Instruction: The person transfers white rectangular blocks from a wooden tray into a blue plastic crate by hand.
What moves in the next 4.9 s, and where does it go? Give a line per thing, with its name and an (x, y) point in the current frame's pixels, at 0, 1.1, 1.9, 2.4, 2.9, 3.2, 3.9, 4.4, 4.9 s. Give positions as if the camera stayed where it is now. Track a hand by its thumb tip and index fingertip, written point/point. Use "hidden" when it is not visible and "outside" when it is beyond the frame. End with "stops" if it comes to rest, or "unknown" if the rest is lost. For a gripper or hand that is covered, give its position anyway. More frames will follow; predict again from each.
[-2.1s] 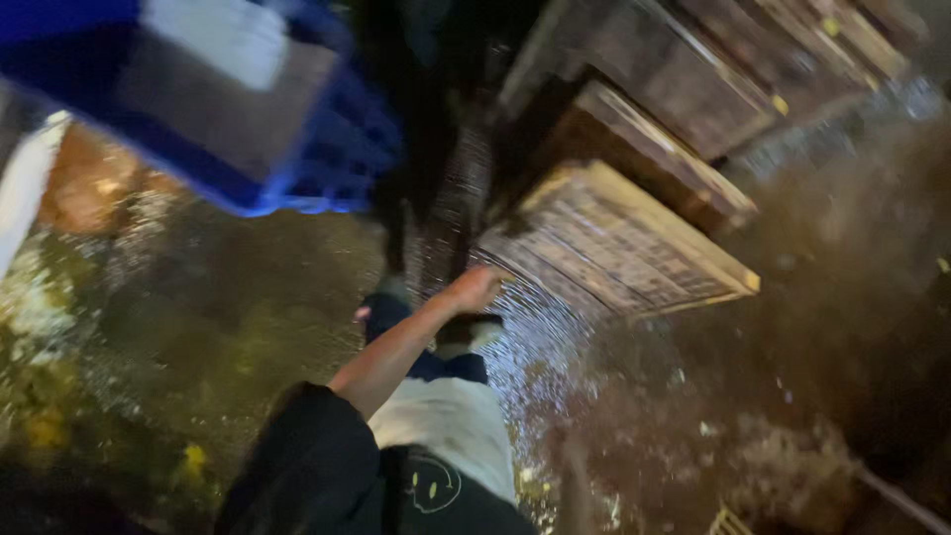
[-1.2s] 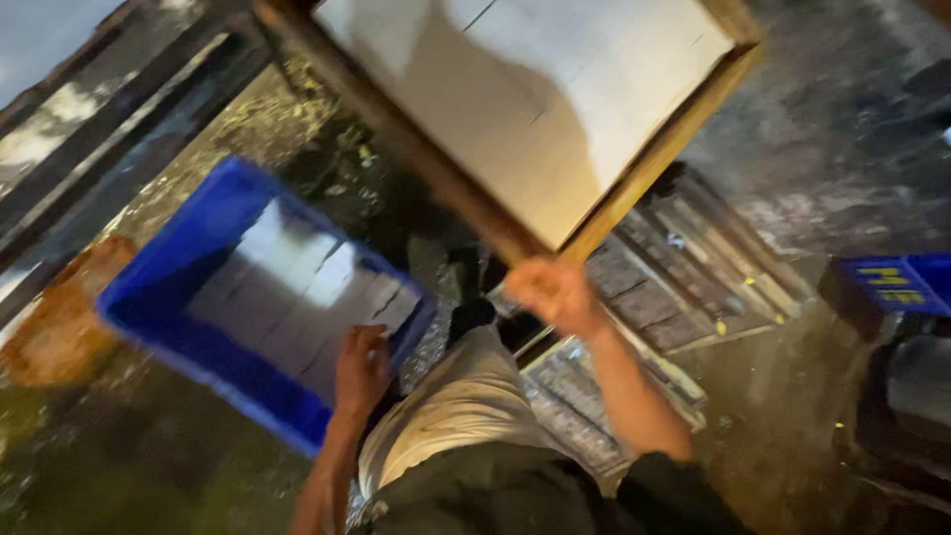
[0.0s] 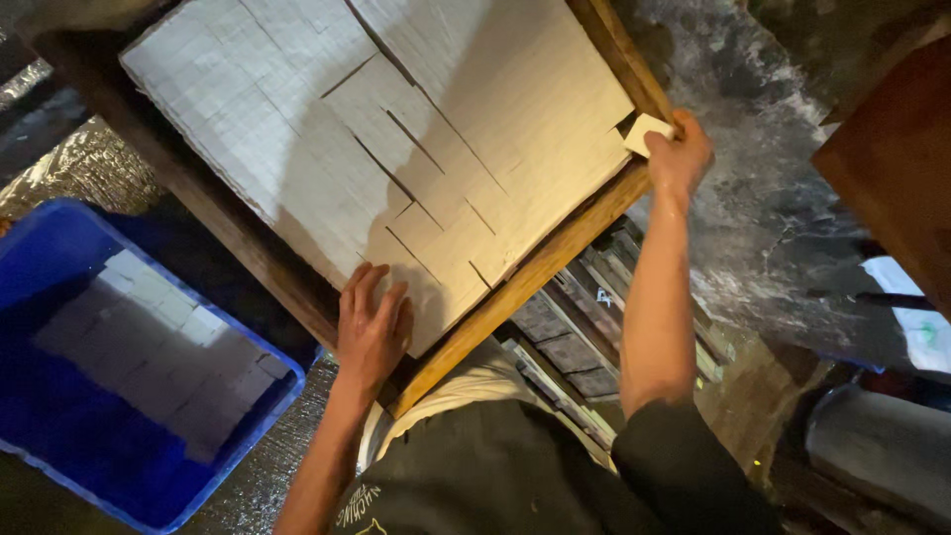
stack of white tofu blocks: (648, 135) (553, 195) (472, 208) (482, 213) (466, 247) (422, 306) (345, 364) (290, 387) (236, 424)
left hand: (403, 306)/(402, 284) (546, 185)/(531, 166) (442, 207)/(459, 184) (484, 209)/(475, 189) (439, 227)/(467, 213) (390, 287)/(419, 265) (310, 351)/(327, 326) (251, 372)/(275, 351) (224, 391)/(235, 366)
right hand: (647, 134)/(671, 113) (573, 169)/(579, 153) (535, 195)/(555, 174) (548, 203)/(553, 175) (540, 228)/(541, 217) (528, 260)/(542, 235) (507, 264)/(523, 244) (524, 279)/(512, 237) (228, 473)/(188, 444)

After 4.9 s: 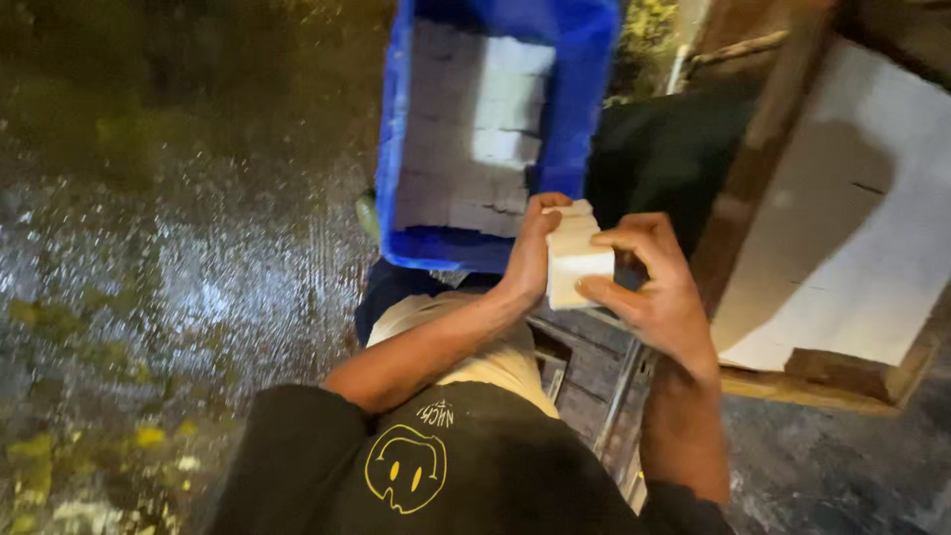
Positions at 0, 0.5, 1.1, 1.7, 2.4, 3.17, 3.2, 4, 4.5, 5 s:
stack of white tofu blocks: (576, 256) (477, 214) (479, 223) hidden hidden hidden hidden hidden hidden hidden
small stack of white tofu blocks: hidden hidden hidden hidden (741, 357) (752, 356) (752, 355) (745, 333) (661, 290) (656, 303)
left hand: (553, 213)/(567, 203) (447, 226)/(476, 235) (320, 261)/(365, 258) (357, 227)/(371, 224) (684, 333)/(696, 323) (691, 344)/(705, 325) (693, 347)/(708, 322) (667, 296)/(681, 286) (592, 269)/(604, 245) (598, 277)/(618, 265)
right hand: (591, 296)/(601, 249) (473, 174)/(467, 200) (427, 220)/(437, 213) (479, 222)/(476, 213) (725, 327)/(740, 331) (685, 339)/(725, 330) (687, 340)/(725, 331) (671, 346)/(703, 341) (663, 348)/(689, 335) (656, 359)/(694, 336)

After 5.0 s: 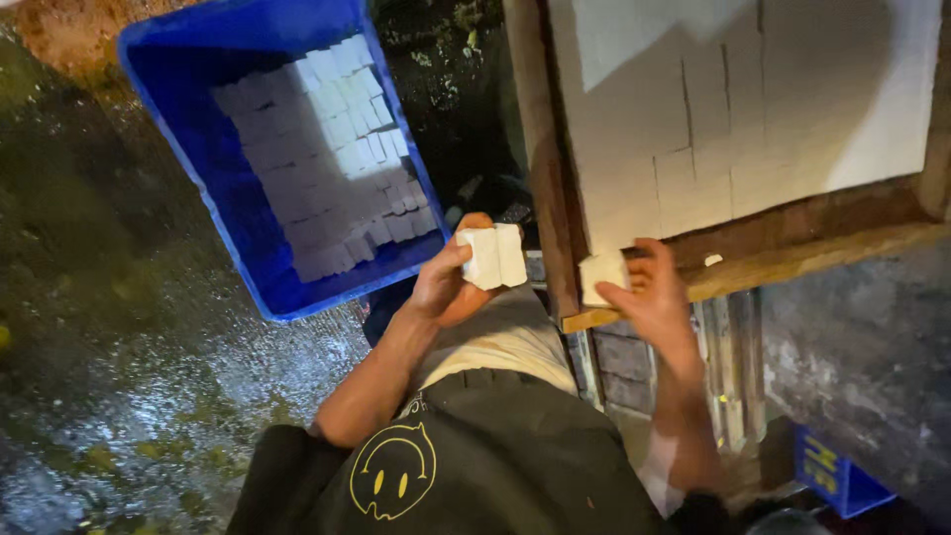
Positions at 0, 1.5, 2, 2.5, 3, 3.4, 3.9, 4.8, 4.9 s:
small stack of white tofu blocks: (492, 256) (438, 229) hidden hidden hidden hidden hidden hidden hidden
pair of white tofu blocks: hidden hidden hidden (839, 114) (835, 97) (837, 97) (849, 132) (408, 223) (435, 219)
left hand: (466, 249)/(489, 225) (265, 368)/(306, 344) (327, 277)/(324, 267) (508, 244)/(508, 226) (585, 254)/(598, 230) (585, 247)/(595, 224) (553, 257)/(565, 229) (448, 240)/(446, 223) (451, 235)/(448, 219)
right hand: (607, 287)/(640, 243) (439, 249)/(445, 219) (403, 278)/(398, 254) (843, 134)/(852, 127) (855, 89)/(870, 101) (840, 103)/(854, 107) (861, 120)/(852, 114) (413, 228)/(409, 213) (419, 223)/(417, 210)

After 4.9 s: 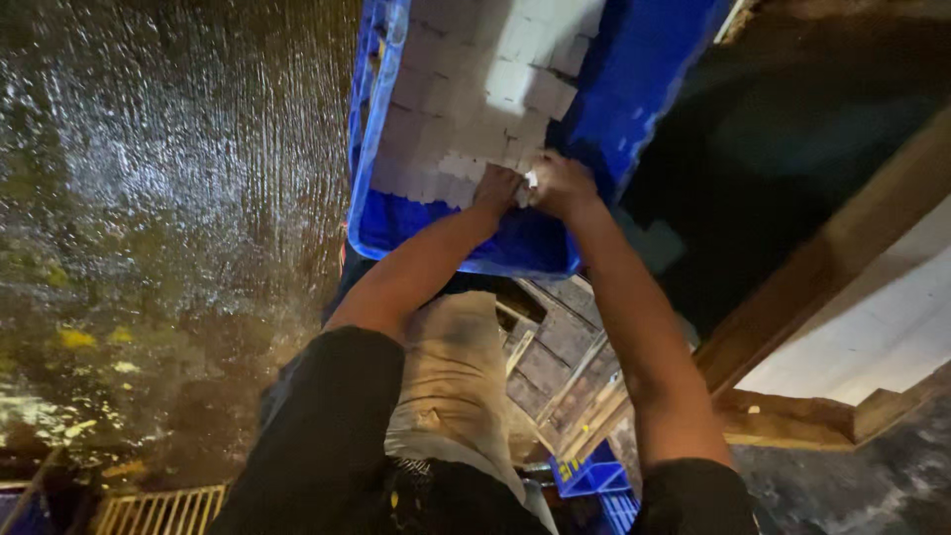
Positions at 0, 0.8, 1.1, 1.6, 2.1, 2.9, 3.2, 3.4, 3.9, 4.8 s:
stack of white tofu blocks: hidden hidden hidden (862, 356) (806, 335) (875, 379) (894, 401) (900, 399) (836, 366) (814, 398)
left hand: (517, 202)/(521, 182) (521, 169)/(529, 154) (513, 168)/(514, 129) (757, 353)/(793, 352) (824, 403)/(851, 396) (863, 374)/(875, 346) (898, 383)/(910, 365) (898, 379)/(916, 369) (832, 366)/(838, 334) (823, 356)/(841, 372)
right hand: (532, 191)/(535, 173) (697, 363)/(699, 359) (870, 381)/(877, 379) (834, 340)/(846, 340) (789, 324)/(809, 327) (766, 312)/(772, 316) (787, 343)/(785, 326) (779, 336)/(789, 332) (801, 373)/(809, 353) (735, 331)/(757, 329)

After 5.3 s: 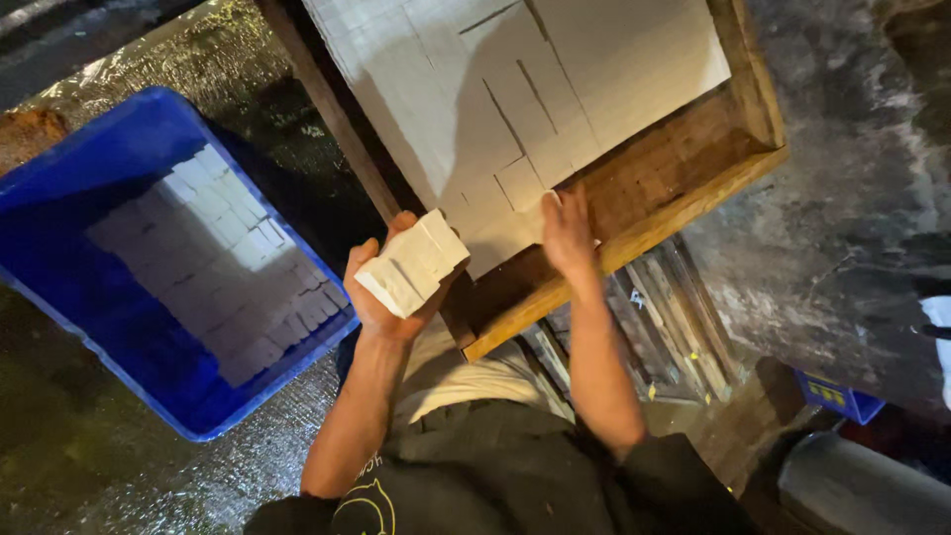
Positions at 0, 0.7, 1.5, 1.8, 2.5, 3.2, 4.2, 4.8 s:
stack of white tofu blocks: (413, 263) (362, 287) (313, 275) (289, 274) (255, 314) (255, 314) hidden hidden
small stack of white tofu blocks: hidden hidden hidden hidden hidden (530, 232) (463, 287) (331, 273)
left hand: (368, 244)/(407, 226) (324, 266)/(358, 248) (291, 279)/(324, 260) (267, 350)/(311, 329) (313, 340)/(312, 334) (386, 290)/(381, 273) (296, 284)/(289, 270) (314, 284)/(303, 274)
right hand: (537, 205)/(562, 191) (511, 259)/(478, 210) (292, 261)/(301, 267) (275, 289)/(277, 279) (367, 275)/(367, 266) (523, 233)/(548, 218) (455, 301)/(450, 254) (324, 283)/(319, 265)

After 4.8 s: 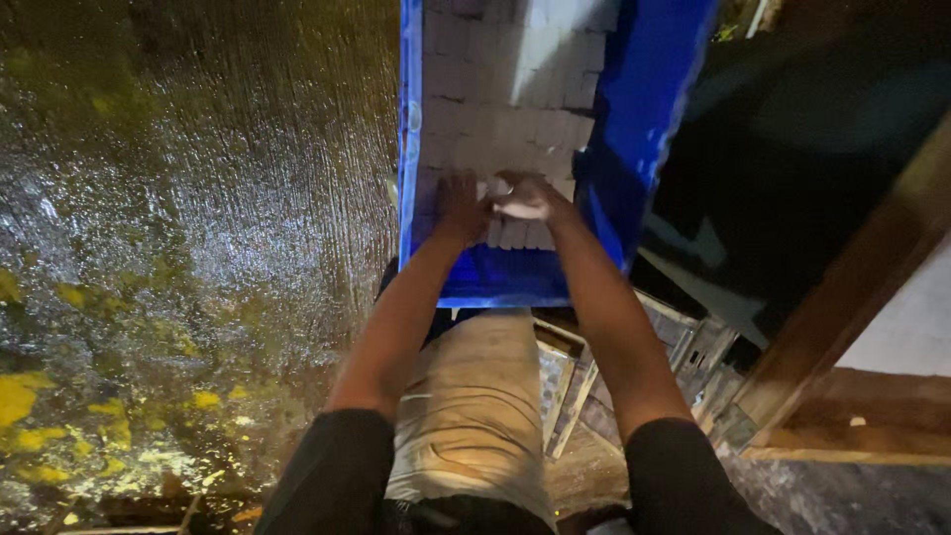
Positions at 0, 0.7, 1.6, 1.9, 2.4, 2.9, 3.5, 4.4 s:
small stack of white tofu blocks: hidden hidden outside outside outside outside (946, 275) (644, 262)
left hand: (493, 201)/(481, 179) (487, 204)/(486, 190) (605, 278)/(605, 252) (633, 283)/(632, 258) (645, 288)/(641, 260) (637, 295)/(633, 269) (639, 286)/(632, 258) (453, 231)/(424, 192)
right hand: (505, 207)/(504, 182) (514, 209)/(517, 184) outside outside outside outside (935, 275)/outside (667, 270)/(650, 239)

